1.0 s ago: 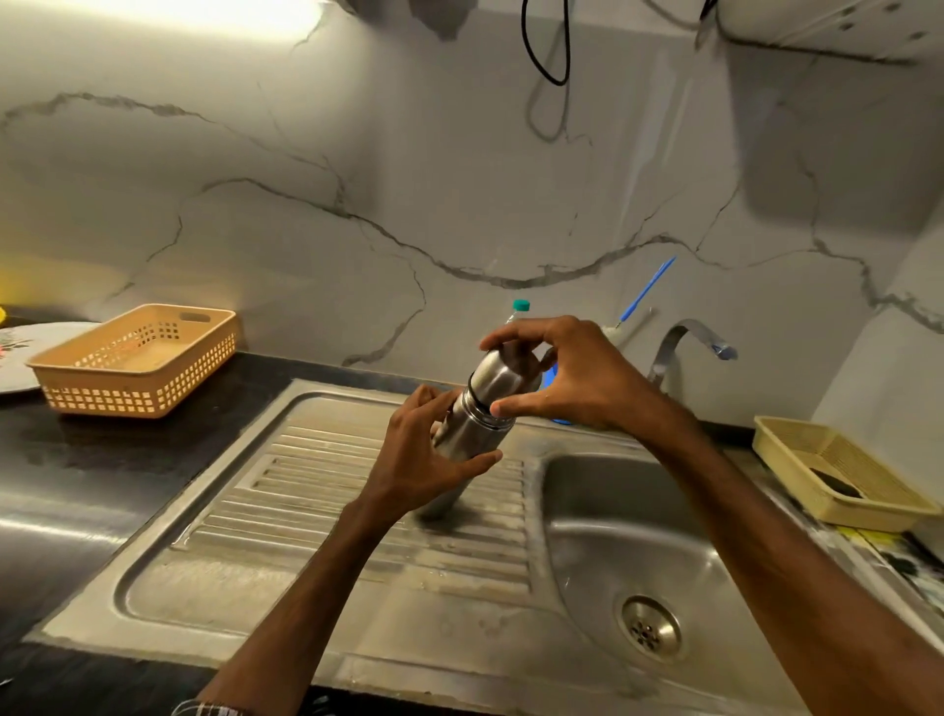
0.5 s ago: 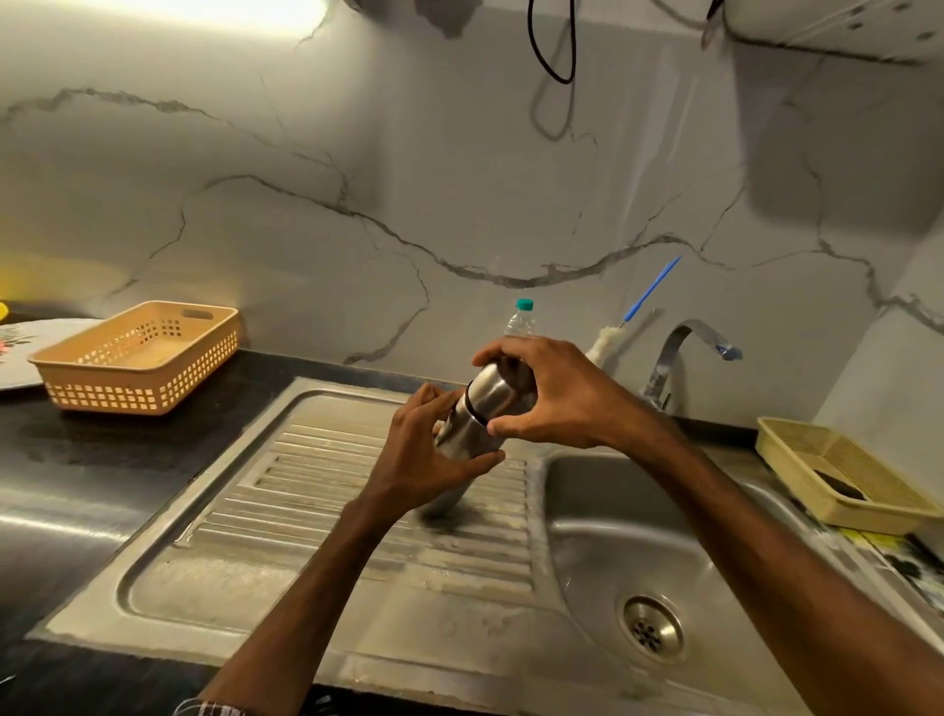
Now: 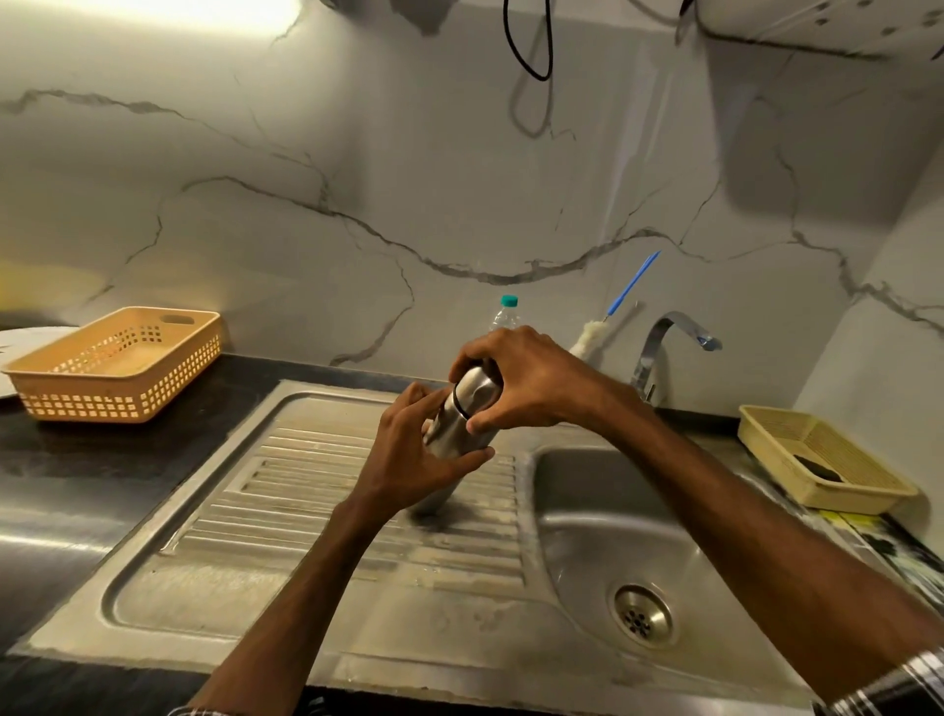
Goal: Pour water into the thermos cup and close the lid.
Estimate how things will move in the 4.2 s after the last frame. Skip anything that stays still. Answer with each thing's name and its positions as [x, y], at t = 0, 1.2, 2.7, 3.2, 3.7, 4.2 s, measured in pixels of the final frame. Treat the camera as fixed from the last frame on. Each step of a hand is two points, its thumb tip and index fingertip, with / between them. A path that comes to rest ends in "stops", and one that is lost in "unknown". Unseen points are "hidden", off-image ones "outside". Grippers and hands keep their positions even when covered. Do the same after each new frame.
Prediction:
stainless steel thermos body: [447, 450] [451, 453] [449, 455] [443, 454] [433, 447] [399, 412]
stainless steel thermos lid: [479, 388] [484, 393] [479, 388] [471, 385] [447, 361] [410, 323]
left hand: [492, 449]/[462, 399] [492, 450]/[461, 397] [489, 453]/[462, 402] [483, 450]/[457, 405] [465, 429]/[439, 385] [372, 374]/[368, 362]
right hand: [461, 424]/[457, 376] [442, 361]/[501, 381] [453, 412]/[469, 369] [455, 420]/[457, 364] [423, 474]/[440, 419] [375, 414]/[405, 377]

